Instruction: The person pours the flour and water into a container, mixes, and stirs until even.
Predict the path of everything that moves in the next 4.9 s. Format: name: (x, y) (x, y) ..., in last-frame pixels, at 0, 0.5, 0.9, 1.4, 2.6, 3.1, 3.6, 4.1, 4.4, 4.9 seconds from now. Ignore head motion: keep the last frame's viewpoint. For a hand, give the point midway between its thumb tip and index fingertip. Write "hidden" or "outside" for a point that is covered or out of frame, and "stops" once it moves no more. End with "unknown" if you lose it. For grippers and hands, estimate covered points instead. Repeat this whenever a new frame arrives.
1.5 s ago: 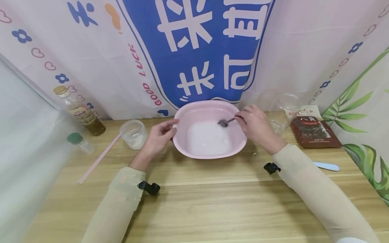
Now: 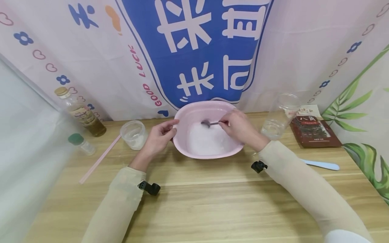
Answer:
dark brown spoon: (214, 124) (208, 140) (225, 122) (224, 121) (233, 127) (223, 142) (214, 130) (209, 125) (203, 136) (216, 141)
right hand: (214, 124) (212, 134) (227, 121) (224, 120) (235, 122) (225, 134) (218, 127) (211, 126) (208, 135) (222, 136)

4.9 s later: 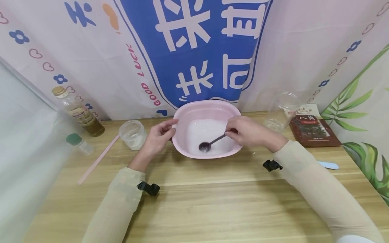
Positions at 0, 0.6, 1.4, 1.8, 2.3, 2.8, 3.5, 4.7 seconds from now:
dark brown spoon: (215, 140) (227, 121) (206, 146) (213, 134) (226, 123) (208, 130) (206, 144) (231, 122)
right hand: (221, 135) (229, 120) (212, 143) (218, 133) (229, 125) (210, 133) (211, 138) (232, 119)

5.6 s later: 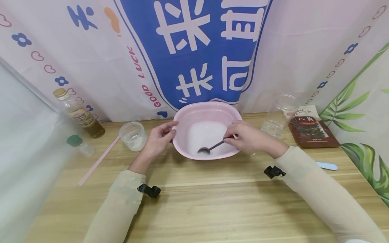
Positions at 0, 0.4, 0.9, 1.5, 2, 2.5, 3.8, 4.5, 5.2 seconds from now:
dark brown spoon: (215, 146) (228, 129) (226, 139) (210, 137) (227, 124) (223, 125) (216, 131) (213, 139) (223, 128)
right hand: (220, 141) (231, 127) (229, 134) (215, 135) (230, 124) (226, 126) (219, 129) (217, 136) (227, 126)

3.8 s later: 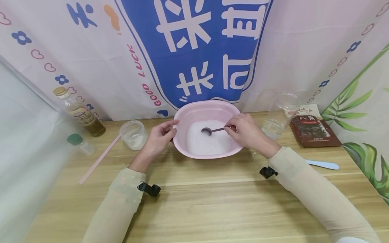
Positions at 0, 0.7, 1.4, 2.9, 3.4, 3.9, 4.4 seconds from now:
dark brown spoon: (216, 130) (214, 138) (224, 128) (217, 131) (226, 124) (221, 120) (212, 123)
right hand: (220, 128) (218, 135) (227, 125) (222, 129) (229, 122) (224, 119) (213, 123)

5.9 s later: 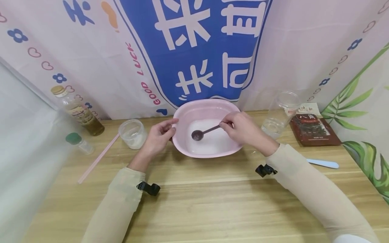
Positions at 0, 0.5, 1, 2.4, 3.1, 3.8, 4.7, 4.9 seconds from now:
dark brown spoon: (208, 130) (206, 140) (215, 131) (217, 125) (204, 121) (229, 121) (219, 131) (213, 130)
right hand: (216, 126) (212, 134) (221, 127) (221, 124) (208, 121) (229, 123) (225, 129) (218, 130)

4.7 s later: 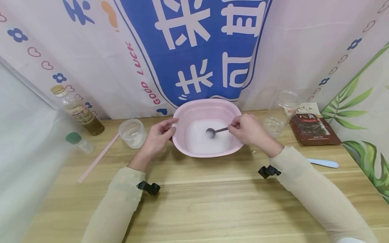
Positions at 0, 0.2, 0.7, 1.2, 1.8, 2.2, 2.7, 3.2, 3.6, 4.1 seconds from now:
dark brown spoon: (219, 130) (213, 130) (216, 139) (229, 124) (220, 121) (227, 121) (221, 137) (229, 128) (227, 124) (213, 137)
right hand: (225, 129) (218, 130) (223, 135) (232, 124) (221, 124) (228, 125) (226, 137) (233, 125) (229, 124) (219, 135)

